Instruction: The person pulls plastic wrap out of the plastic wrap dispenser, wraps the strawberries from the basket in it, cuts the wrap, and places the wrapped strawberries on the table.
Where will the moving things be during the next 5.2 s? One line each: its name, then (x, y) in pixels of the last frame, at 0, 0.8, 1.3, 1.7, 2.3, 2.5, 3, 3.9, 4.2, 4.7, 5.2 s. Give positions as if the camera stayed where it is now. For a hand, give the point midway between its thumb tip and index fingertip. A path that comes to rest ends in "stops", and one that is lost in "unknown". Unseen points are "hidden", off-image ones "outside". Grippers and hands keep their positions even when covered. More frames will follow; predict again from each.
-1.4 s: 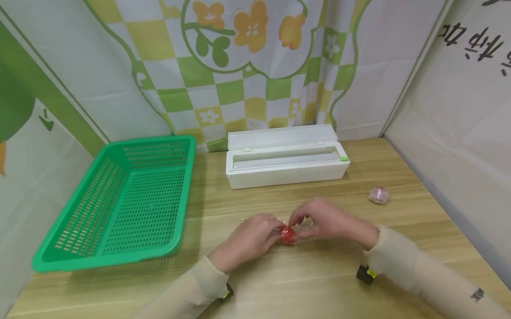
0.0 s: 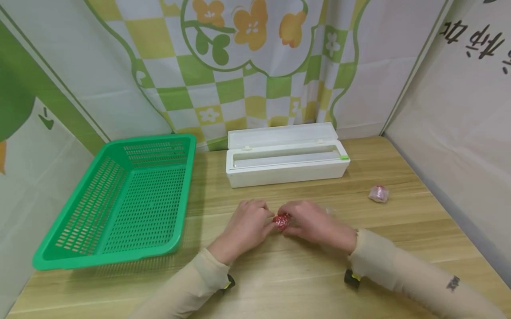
red strawberry: (282, 221) (281, 203) (278, 200) (273, 203) (272, 204) (270, 203) (265, 202) (267, 208) (266, 208) (262, 204) (267, 210)
sheet of clear plastic wrap: (283, 221) (282, 204) (283, 214) (286, 219) (282, 217) (280, 215) (288, 222) (283, 233) (280, 233) (274, 231) (274, 243)
left hand: (269, 220) (261, 200) (261, 198) (261, 200) (262, 200) (265, 199) (262, 198) (261, 201) (263, 204) (259, 200) (269, 207)
right hand: (273, 223) (271, 202) (269, 199) (263, 202) (263, 204) (262, 205) (270, 185) (268, 202) (266, 204) (270, 203) (269, 212)

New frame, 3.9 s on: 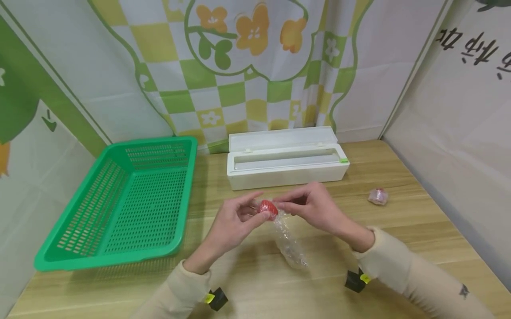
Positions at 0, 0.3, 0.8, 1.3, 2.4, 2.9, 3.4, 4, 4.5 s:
red strawberry: (267, 210) (267, 210) (263, 206) (268, 211) (269, 212) (268, 212) (268, 213) (257, 194) (257, 194)
sheet of clear plastic wrap: (283, 235) (281, 235) (274, 232) (275, 244) (273, 248) (271, 246) (268, 247) (268, 233) (272, 228)
left hand: (262, 202) (264, 206) (260, 202) (270, 208) (270, 209) (270, 210) (273, 212) (258, 191) (258, 191)
right hand: (269, 204) (267, 206) (271, 204) (270, 213) (271, 217) (269, 212) (268, 212) (264, 219) unknown

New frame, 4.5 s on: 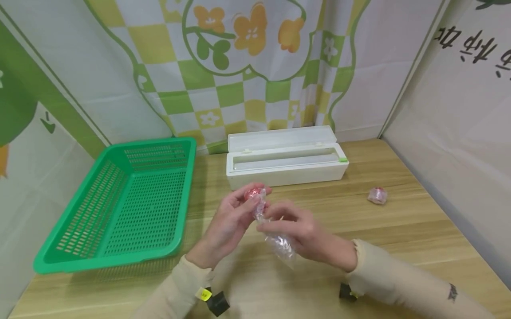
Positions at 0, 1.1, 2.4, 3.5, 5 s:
red strawberry: (256, 194) (258, 211) (267, 214) (260, 207) (269, 206)
sheet of clear plastic wrap: (271, 228) (277, 206) (279, 206) (274, 205) (274, 210)
left hand: (257, 192) (268, 211) (271, 211) (264, 202) (263, 200)

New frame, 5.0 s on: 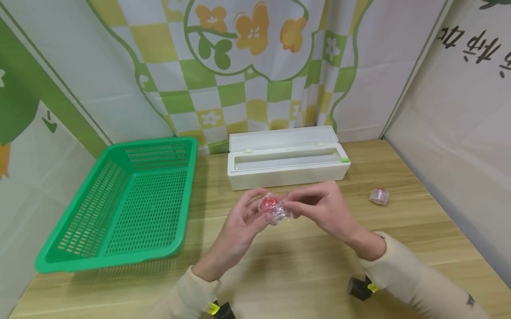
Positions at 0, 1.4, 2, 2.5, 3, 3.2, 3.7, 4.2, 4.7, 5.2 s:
left hand: (265, 200) (272, 203) (268, 199) (270, 204) (272, 205) (271, 204) (269, 201) (265, 198) (272, 208) (274, 209)

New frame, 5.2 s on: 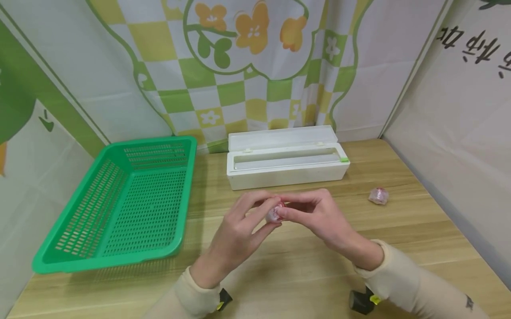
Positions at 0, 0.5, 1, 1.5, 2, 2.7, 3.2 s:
red strawberry: (275, 213) (276, 213) (278, 214) (290, 207) (350, 190) (390, 214) (388, 215)
sheet of clear plastic wrap: (275, 214) (276, 213) (277, 215) (290, 207) (349, 191) (389, 214) (388, 215)
left hand: (274, 209) (273, 209) (276, 214) (274, 203) (245, 178) (241, 182) (241, 183)
right hand: (268, 205) (267, 209) (272, 209) (286, 202) (344, 189) (379, 208) (377, 209)

